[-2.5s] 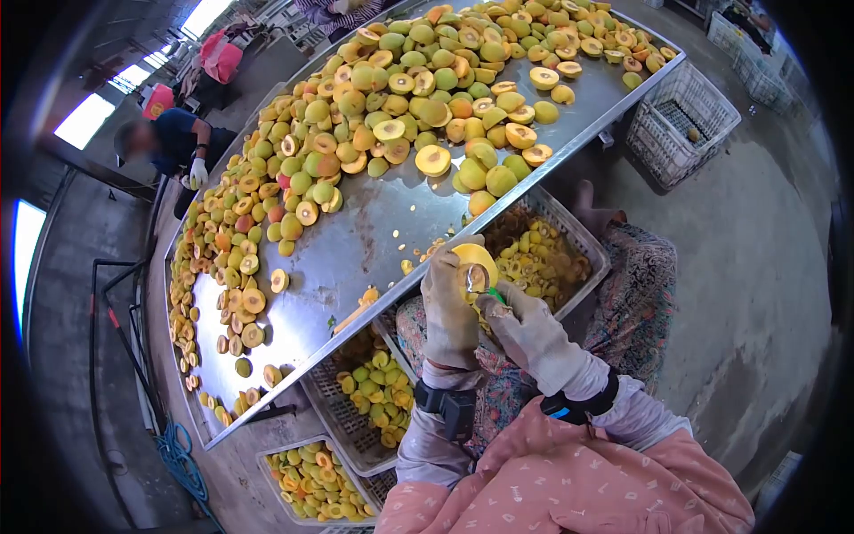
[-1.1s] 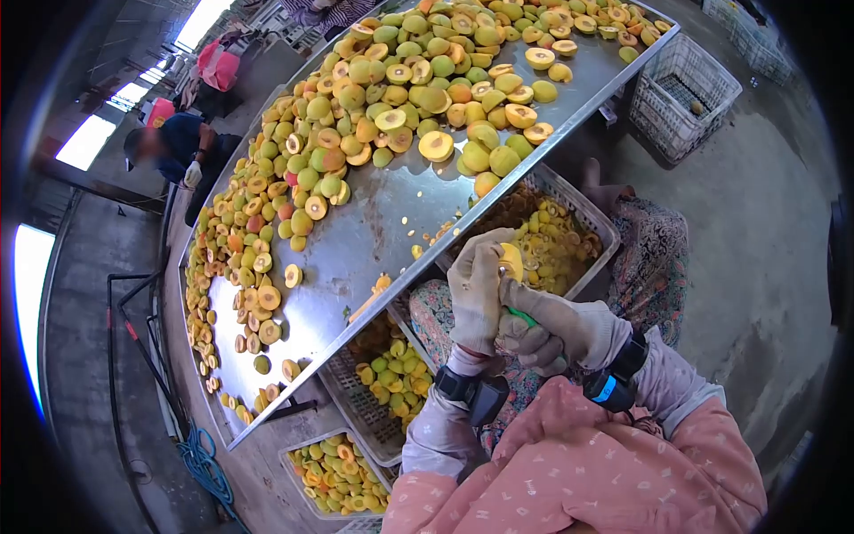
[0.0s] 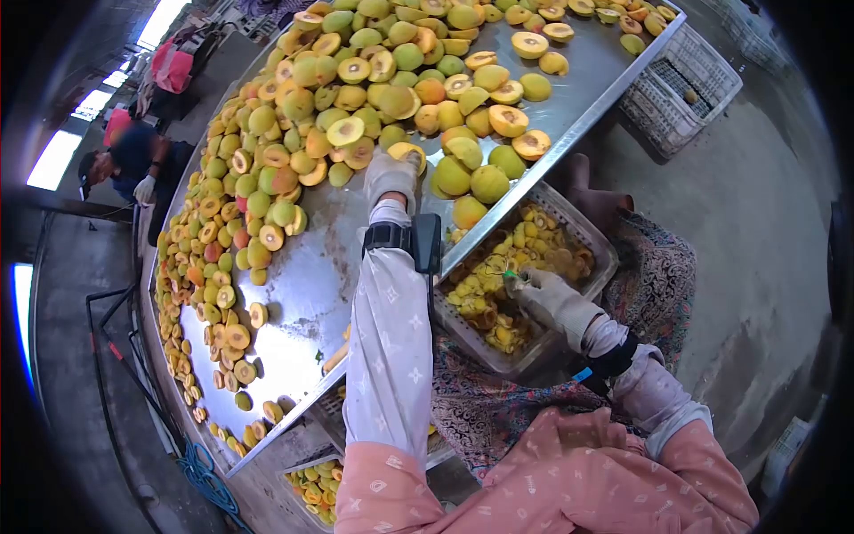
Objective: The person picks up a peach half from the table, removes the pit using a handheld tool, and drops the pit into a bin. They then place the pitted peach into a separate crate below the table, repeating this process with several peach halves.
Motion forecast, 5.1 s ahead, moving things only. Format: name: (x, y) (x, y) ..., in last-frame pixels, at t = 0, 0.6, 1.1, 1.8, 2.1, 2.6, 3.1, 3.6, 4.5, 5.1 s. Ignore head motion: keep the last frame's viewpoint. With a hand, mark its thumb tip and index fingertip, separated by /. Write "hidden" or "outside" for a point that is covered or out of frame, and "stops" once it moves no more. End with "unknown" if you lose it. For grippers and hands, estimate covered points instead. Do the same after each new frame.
green-handled pitting tool: (510, 275) (478, 319) (475, 350) (466, 377) (489, 411) (487, 424) (493, 394) (476, 338) (463, 340) (465, 373)
large yellow peach half: (407, 158) (457, 304) (458, 344) (471, 331) (474, 355) (488, 356) (328, 411) hidden hidden hidden
yellow peach half: hidden hidden hidden hidden hidden hidden hidden hidden (443, 339) (458, 367)
left hand: (417, 156)/(382, 145) (445, 296)/(441, 262) (444, 347)/(437, 307) (433, 323)/(455, 301) (435, 339)/(473, 313) (429, 359)/(490, 316) (333, 390)/(320, 382) (330, 231)/(300, 207) (439, 327)/(436, 300) (422, 348)/(458, 336)
right hand: (508, 287)/(517, 286) (479, 340)/(486, 319) (471, 372)/(477, 361) (475, 384)/(484, 427) (485, 379)/(499, 426) (488, 395)/(506, 439) (498, 362)/(506, 416) (475, 318)/(484, 354) (467, 358)/(464, 358) (465, 383)/(463, 402)

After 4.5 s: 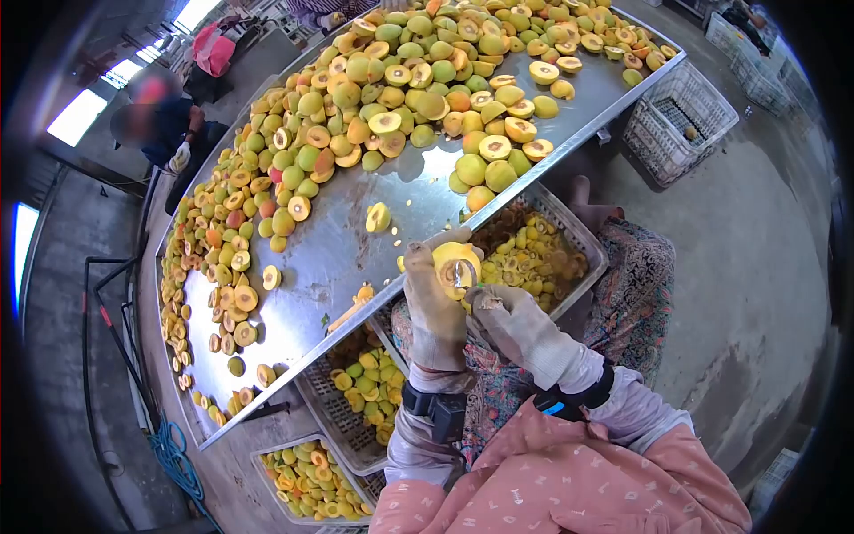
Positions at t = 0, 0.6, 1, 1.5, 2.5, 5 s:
green-handled pitting tool: (470, 286) (470, 307) (470, 298) (491, 312) (474, 267) (458, 302)
yellow peach half: (456, 267) (467, 289) (474, 282) (488, 271) hidden hidden
yellow-green peach half: (378, 218) (378, 218) (378, 218) (378, 218) (426, 238) hidden
yellow peach half: (271, 278) (271, 278) (271, 278) (271, 278) (271, 278) (425, 279)
left hand: (455, 254)/(454, 235) (441, 263)/(469, 265) (451, 257)/(480, 262) (464, 247)/(501, 255) (427, 231)/(435, 224) (427, 284)/(423, 268)
right hand: (472, 298)/(469, 307) (470, 315)/(466, 339) (480, 299)/(490, 346) (495, 288)/(508, 337) (478, 283)/(475, 286) (456, 319)/(458, 316)

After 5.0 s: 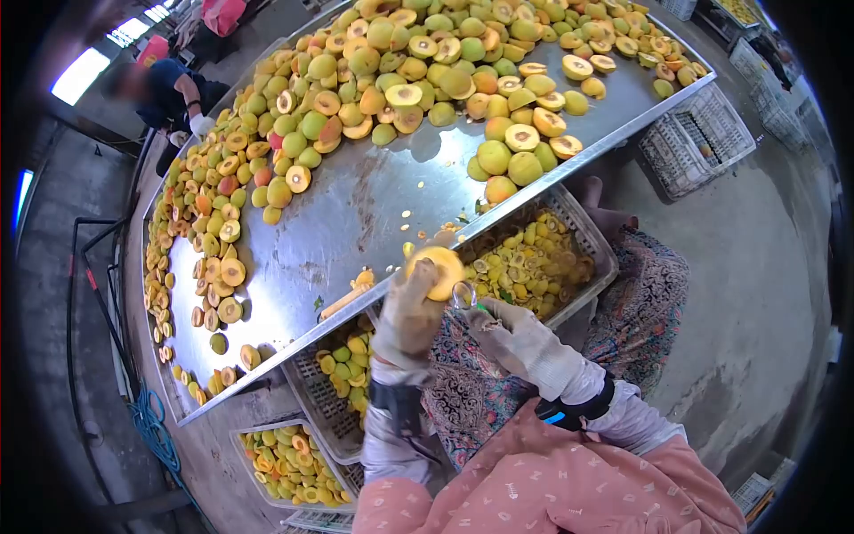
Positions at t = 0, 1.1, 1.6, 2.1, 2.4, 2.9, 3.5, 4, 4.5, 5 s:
green-handled pitting tool: (474, 303) (514, 363) (517, 315) (547, 287) (536, 288) (511, 283) (488, 309) (501, 315) (522, 332) (532, 273)
yellow peach half: (435, 272) (529, 325) hidden hidden hidden hidden hidden hidden hidden hidden
yellow-green peach half: (478, 168) (478, 168) (478, 168) (456, 183) (445, 191) (488, 257) (491, 299) (506, 301) (501, 287) hidden
left hand: (441, 280)/(438, 262) (500, 279)/(527, 280) (310, 341)/(303, 337) (480, 172)/(481, 138) (447, 198)/(435, 172) (455, 230)/(508, 236) (447, 273)/(503, 269) (488, 269)/(521, 279) (491, 265)/(510, 270) (466, 187)/(449, 164)
right hand: (472, 324)/(471, 318) (522, 326)/(520, 384) (521, 296)/(515, 337) (541, 289)/(537, 303) (532, 293)/(528, 303) (510, 308)/(511, 292) (493, 323)/(490, 341) (506, 320)/(502, 365) (532, 307)/(538, 359) (538, 289)/(536, 320)

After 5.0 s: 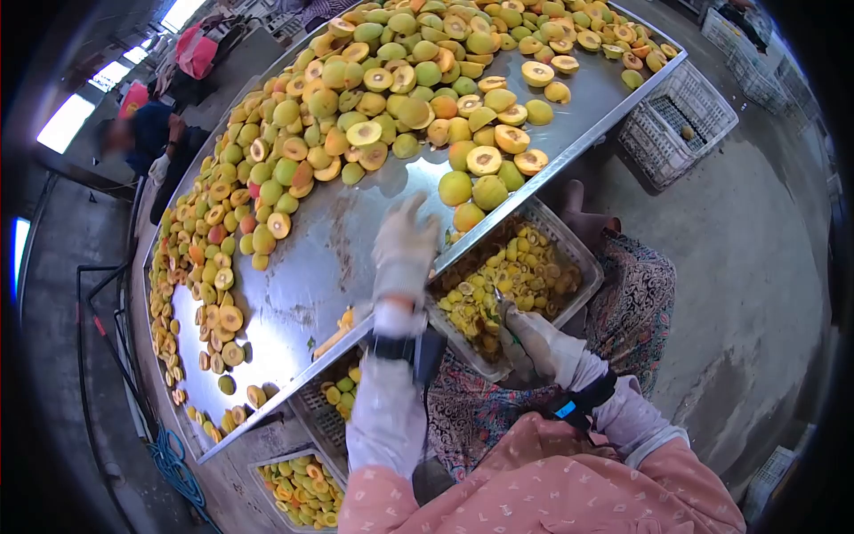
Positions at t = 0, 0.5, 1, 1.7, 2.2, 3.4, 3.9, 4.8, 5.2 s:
green-handled pitting tool: (500, 302) (507, 294) (489, 314) (473, 320) (481, 382) (510, 275) (485, 302) (476, 331) (492, 398)
yellow-green peach half: (455, 188) (417, 223) (410, 235) (468, 317) (485, 333) hidden hidden hidden hidden
orange peach half: (468, 218) (468, 218) (468, 218) (468, 218) (468, 218) (439, 195) (483, 300) (477, 341) (490, 359)
left hand: (429, 223)/(410, 201) (425, 213)/(409, 212) (422, 227)/(406, 217) (432, 300)/(463, 283) (458, 300)/(488, 299) (457, 204)/(436, 191) (438, 272)/(487, 253) (437, 307)/(480, 287) (450, 316)/(505, 315)
right hand: (506, 318)/(510, 346) (512, 316)/(513, 339) (492, 324)/(491, 355) (470, 335)/(466, 343) (490, 348)/(498, 406) (516, 283)/(506, 310) (486, 317)/(479, 323) (474, 348)/(461, 364) (504, 368)/(509, 420)

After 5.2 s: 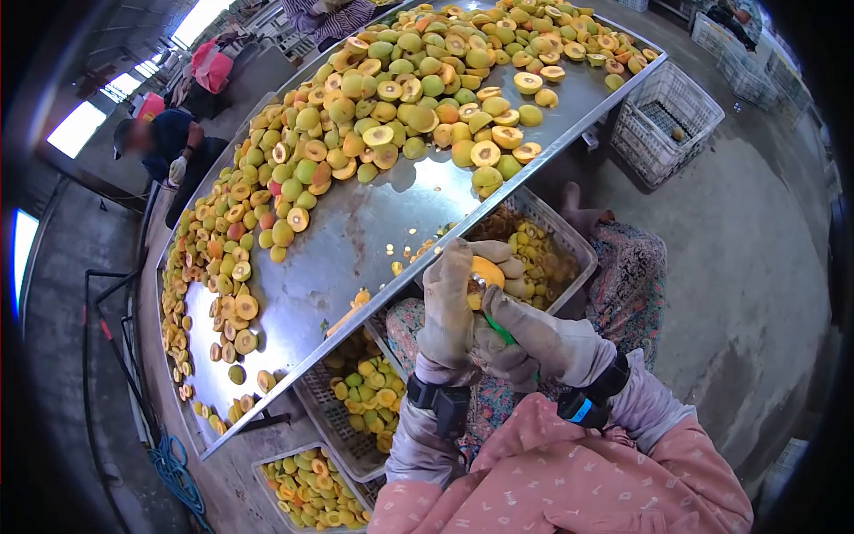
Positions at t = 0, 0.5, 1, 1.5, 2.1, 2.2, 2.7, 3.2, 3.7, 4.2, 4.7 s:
green-handled pitting tool: (491, 320) (499, 295) (520, 267) (468, 237) (469, 280) (469, 283) (485, 315) (497, 299) (509, 279) (472, 261) (470, 287)
pale yellow peach half: (378, 136) (378, 136) (378, 135) (448, 200) (465, 260) (468, 263) (482, 265) (425, 280) hidden hidden hidden
small green peach half: (367, 172) (367, 172) (367, 172) (367, 172) (367, 172) (367, 172) (367, 172) (367, 172) (368, 170) (411, 215) (453, 267)
yellow-green peach half: (386, 156) (386, 156) (389, 158) (460, 183) stops
left hand: (452, 242)/(498, 251) (341, 327)/(342, 322) (380, 143)/(363, 145) (436, 202)/(444, 190) (419, 235)/(464, 226) (423, 239)/(468, 231) (456, 240)/(484, 242) (395, 274)/(419, 264) (375, 177)/(361, 168) (416, 206)/(421, 206) (425, 261)/(451, 240)
right hand: (499, 289)/(508, 346) (502, 267)/(507, 315) (525, 251)/(523, 279) (470, 244)/(466, 269) (469, 294)/(471, 303) (469, 299)/(467, 308) (491, 285)/(500, 341) (501, 273)/(510, 319) (500, 285)/(509, 280) (472, 272)/(472, 273) (465, 304)/(462, 298)

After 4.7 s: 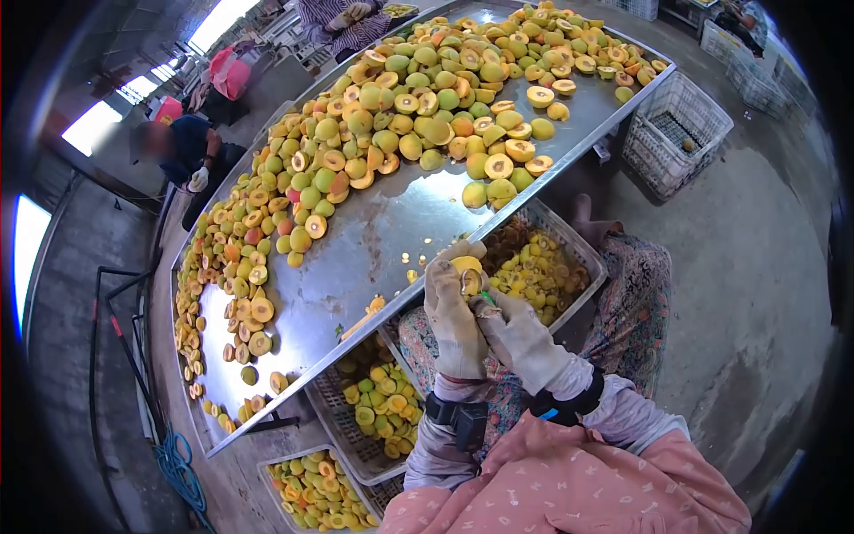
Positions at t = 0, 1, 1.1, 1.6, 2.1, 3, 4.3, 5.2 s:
green-handled pitting tool: (482, 294) (496, 317) (496, 319) (512, 267) (494, 258) (481, 299) (527, 281) (494, 290)
small green peach half: (466, 274) (485, 284) (455, 296) hidden hidden hidden hidden hidden
yellow-green peach half: (474, 195) (474, 195) (474, 195) (474, 195) (467, 230) (484, 280) hidden hidden
green peach half: (431, 159) (431, 159) (431, 159) (431, 159) (431, 159) (431, 159) (433, 153) (484, 277)
left hand: (439, 267)/(464, 248) (451, 262)/(495, 267) (423, 280)/(464, 280) (457, 210)/(444, 188) (475, 226)/(475, 201) (454, 255)/(492, 257) (442, 154)/(425, 137) (443, 256)/(482, 240)
right hand: (476, 309)/(474, 305) (502, 294)/(512, 337) (502, 294)/(512, 338) (519, 273)/(519, 306) (497, 274)/(492, 272) (485, 300)/(484, 340) (533, 276)/(527, 295) (498, 306)/(496, 303)

